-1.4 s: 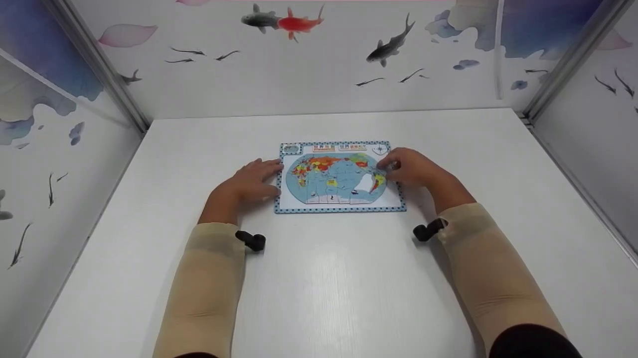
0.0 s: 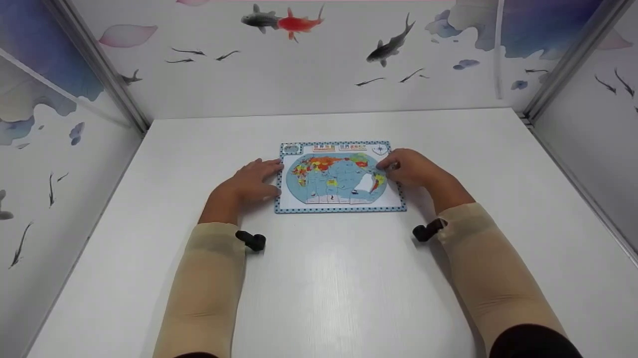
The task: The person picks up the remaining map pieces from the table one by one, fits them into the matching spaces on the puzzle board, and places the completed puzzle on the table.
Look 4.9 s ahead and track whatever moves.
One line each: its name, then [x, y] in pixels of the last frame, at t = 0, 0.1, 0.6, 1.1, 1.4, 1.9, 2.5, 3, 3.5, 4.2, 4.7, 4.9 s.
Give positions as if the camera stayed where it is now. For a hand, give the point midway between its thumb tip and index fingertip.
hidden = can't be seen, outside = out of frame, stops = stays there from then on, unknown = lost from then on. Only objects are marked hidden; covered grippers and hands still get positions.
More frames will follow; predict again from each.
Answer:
light blue map puzzle piece: hidden hidden [411, 176] [411, 176] [412, 175] [412, 175] [412, 175] [404, 170] [383, 169] [367, 180] [364, 184] [364, 184]
right hand: [387, 173] [388, 171] [407, 166] [421, 169] [417, 175] [417, 177] [416, 176] [407, 173] [386, 172] [368, 182] [369, 187] [369, 188]

